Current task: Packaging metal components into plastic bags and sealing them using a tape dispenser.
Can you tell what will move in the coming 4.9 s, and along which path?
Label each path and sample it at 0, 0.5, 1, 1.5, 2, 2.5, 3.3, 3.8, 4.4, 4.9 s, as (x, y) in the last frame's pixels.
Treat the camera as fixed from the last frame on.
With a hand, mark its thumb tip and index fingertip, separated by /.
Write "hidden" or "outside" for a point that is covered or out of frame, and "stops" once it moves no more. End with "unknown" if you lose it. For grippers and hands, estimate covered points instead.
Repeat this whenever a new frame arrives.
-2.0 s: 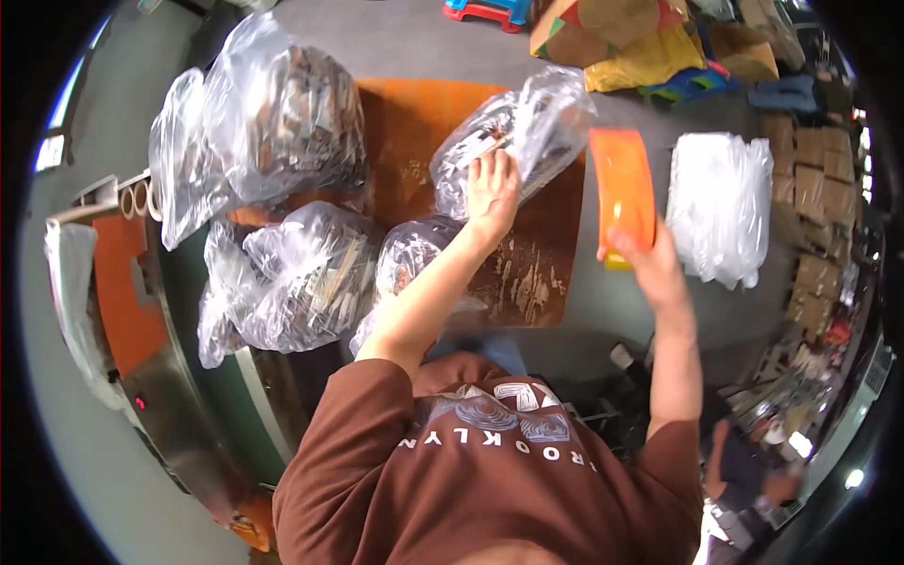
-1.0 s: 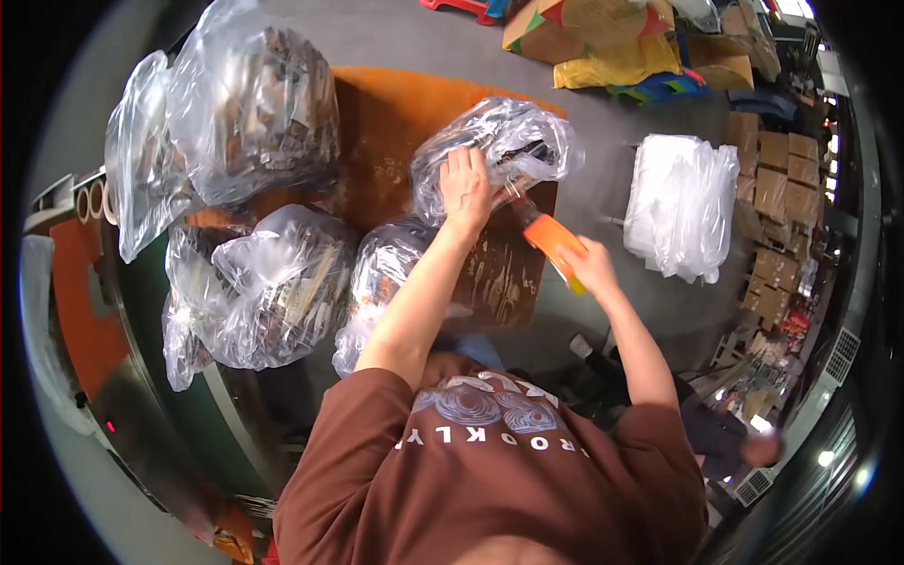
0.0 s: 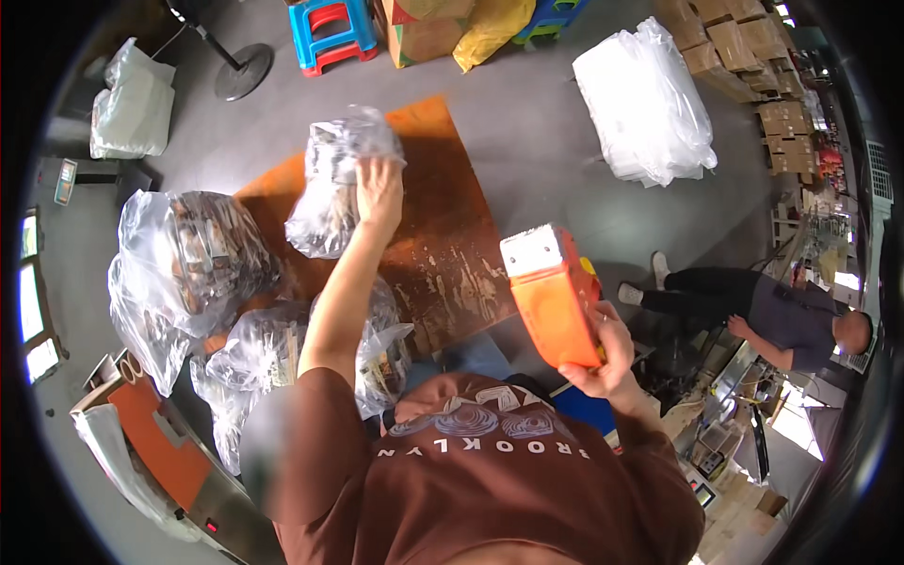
orange tape dispenser with yellow tape roll: (555, 299) (553, 328) (548, 350) (502, 272) (488, 278) stops
clear plastic bag of metal parts: (343, 181) (321, 164) stops
clear plastic bag of metal parts: (198, 254) (198, 254) (198, 254) (198, 254) (198, 254) (198, 254) (168, 256) (487, 215) (391, 299) (389, 290)
clear plastic bag of metal parts: (141, 322) (141, 322) (141, 322) (141, 322) (141, 322) (141, 322) (130, 347) (316, 321) (299, 320) (201, 316)
left hand: (396, 188)/(395, 159) (522, 264)/(517, 245) (510, 313)/(515, 317) (446, 319)/(439, 301) (371, 328)/(369, 316) (145, 314)/(132, 328) (106, 351)/(101, 336) (286, 370)/(290, 356) (275, 365)/(260, 354) (156, 357)/(146, 342)
right hand: (558, 364)/(587, 327) (551, 379)/(571, 354) (552, 397)/(570, 372) (496, 300)/(511, 280) (394, 193)/(429, 171) (166, 235)/(120, 219) (141, 171)/(132, 158) (610, 111)/(580, 4) (414, 321)/(406, 315) (413, 306)/(412, 301)

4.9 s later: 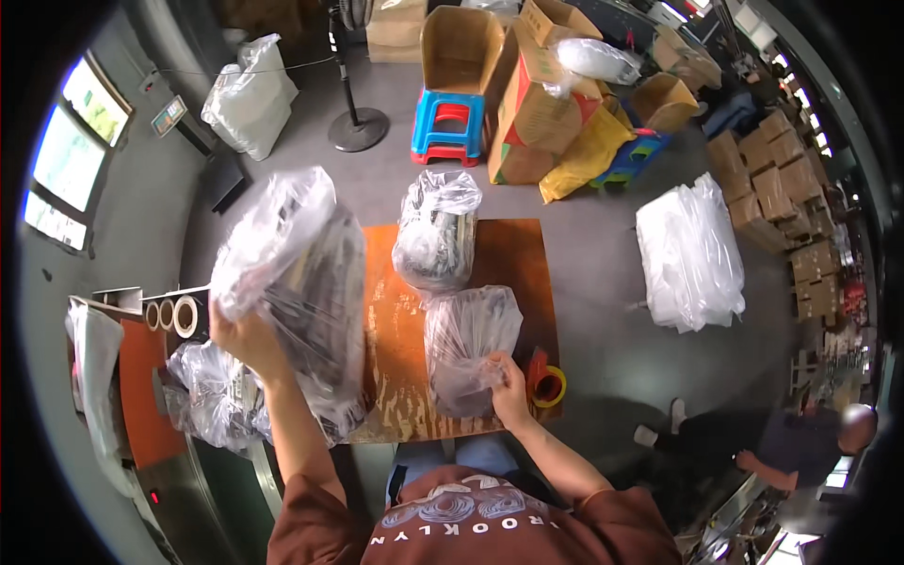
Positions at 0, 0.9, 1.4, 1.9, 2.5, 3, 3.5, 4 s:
orange tape dispenser with yellow tape roll: (544, 380) (544, 380) (544, 380) (544, 380) (544, 380) (544, 380) (552, 365) (410, 321)
clear plastic bag of metal parts: (470, 349) (431, 367) (434, 376) (441, 374) (405, 378) (433, 346) (460, 346) (468, 356)
clear plastic bag of metal parts: (299, 290) (336, 255) (332, 266) stops
left hand: (238, 292)/(236, 273) (333, 285)/(311, 245) (438, 390)/(413, 363) (408, 409)/(406, 381) (370, 422)/(362, 406) (418, 391)/(407, 371) (453, 374)/(452, 353) (482, 344)/(486, 350)
right hand: (487, 368)/(488, 363) (463, 351)/(446, 336) (456, 356)/(451, 343) (509, 287)/(492, 290) (478, 334)/(453, 331) (473, 344)/(463, 342) (550, 382)/(560, 376) (383, 308)/(403, 309)

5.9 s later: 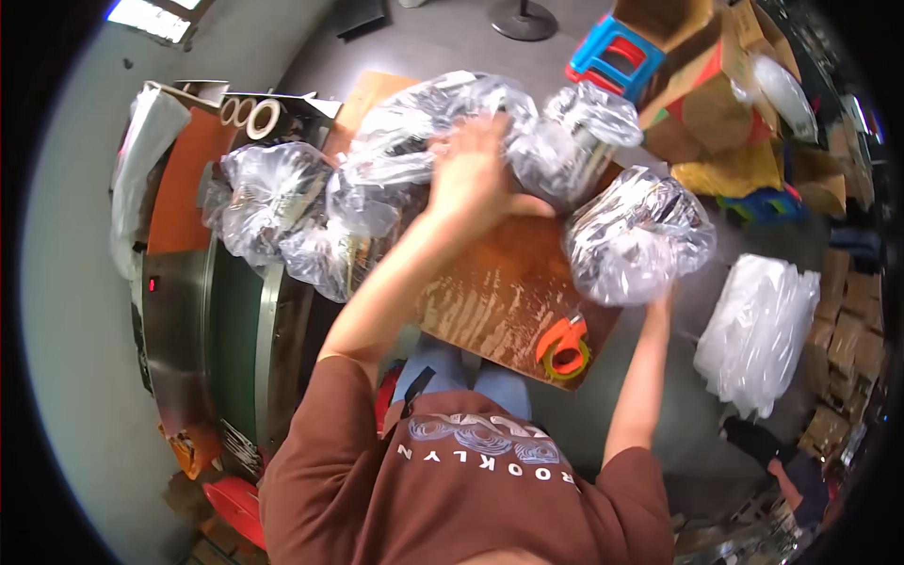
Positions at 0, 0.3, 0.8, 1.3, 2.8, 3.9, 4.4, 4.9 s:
orange tape dispenser with yellow tape roll: (564, 347) (564, 347) (564, 347) (564, 347) (564, 347) (605, 395) (486, 264) (522, 410)
clear plastic bag of metal parts: (637, 237) (624, 214) stops
clear plastic bag of metal parts: (424, 130) (437, 130) (399, 130) (487, 332) (495, 309) (513, 307) (518, 321) (525, 312)
left hand: (543, 213)/(498, 127) (455, 138)/(436, 116) (385, 130)/(388, 73) (394, 272)/(419, 248) (467, 296)/(448, 268) (500, 304)/(485, 308) (515, 305)/(506, 310) (523, 314)/(515, 314)
right hand: (653, 255)/(652, 246) (559, 151)/(584, 96) (377, 67)/(361, 50) (554, 277)/(561, 264) (529, 291)/(528, 280) (619, 390)/(607, 385) (482, 221)/(486, 241) (559, 426)/(562, 423)

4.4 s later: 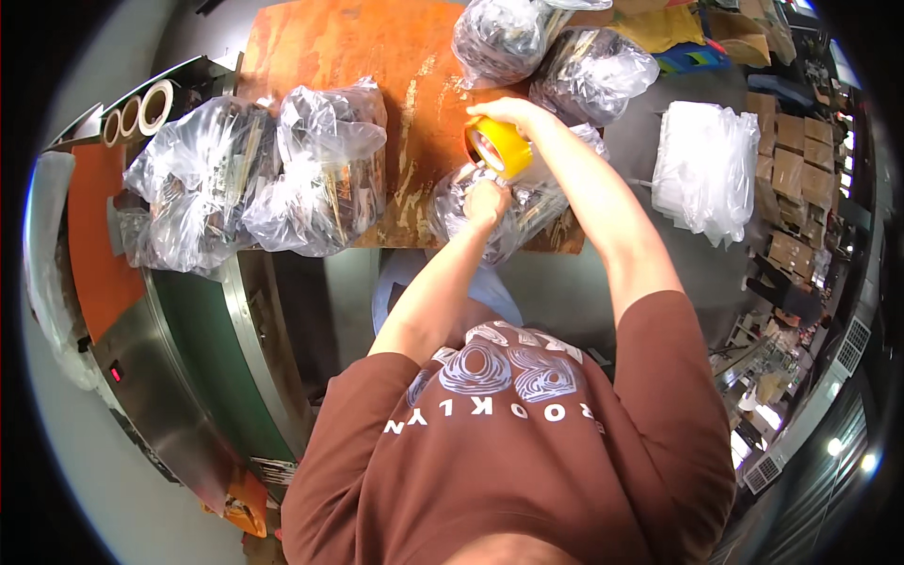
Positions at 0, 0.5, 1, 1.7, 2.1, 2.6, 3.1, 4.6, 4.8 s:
orange tape dispenser with yellow tape roll: (497, 143) (607, 270) (562, 274) (619, 322) (654, 349) (685, 311) (660, 309) (661, 327) (631, 278)
clear plastic bag of metal parts: (516, 201) (525, 188) (526, 195) (538, 191) (569, 190) (539, 191) (553, 195) (540, 184) (540, 184)
left hand: (507, 186)/(496, 195) (522, 192)/(511, 195) (504, 204)/(500, 203) (522, 231)/(523, 188) (640, 264)/(630, 273) (563, 255)/(560, 228) (539, 210)/(546, 201) (636, 261)/(647, 280) (569, 189)/(582, 206)
right hand: (466, 105)/(474, 126) (630, 277)/(623, 275) (548, 271)/(559, 272) (625, 322)/(618, 322) (669, 407)/(674, 356) (706, 337)/(689, 323) (676, 332)/(661, 323) (692, 378)/(680, 324) (691, 334)/(677, 285)

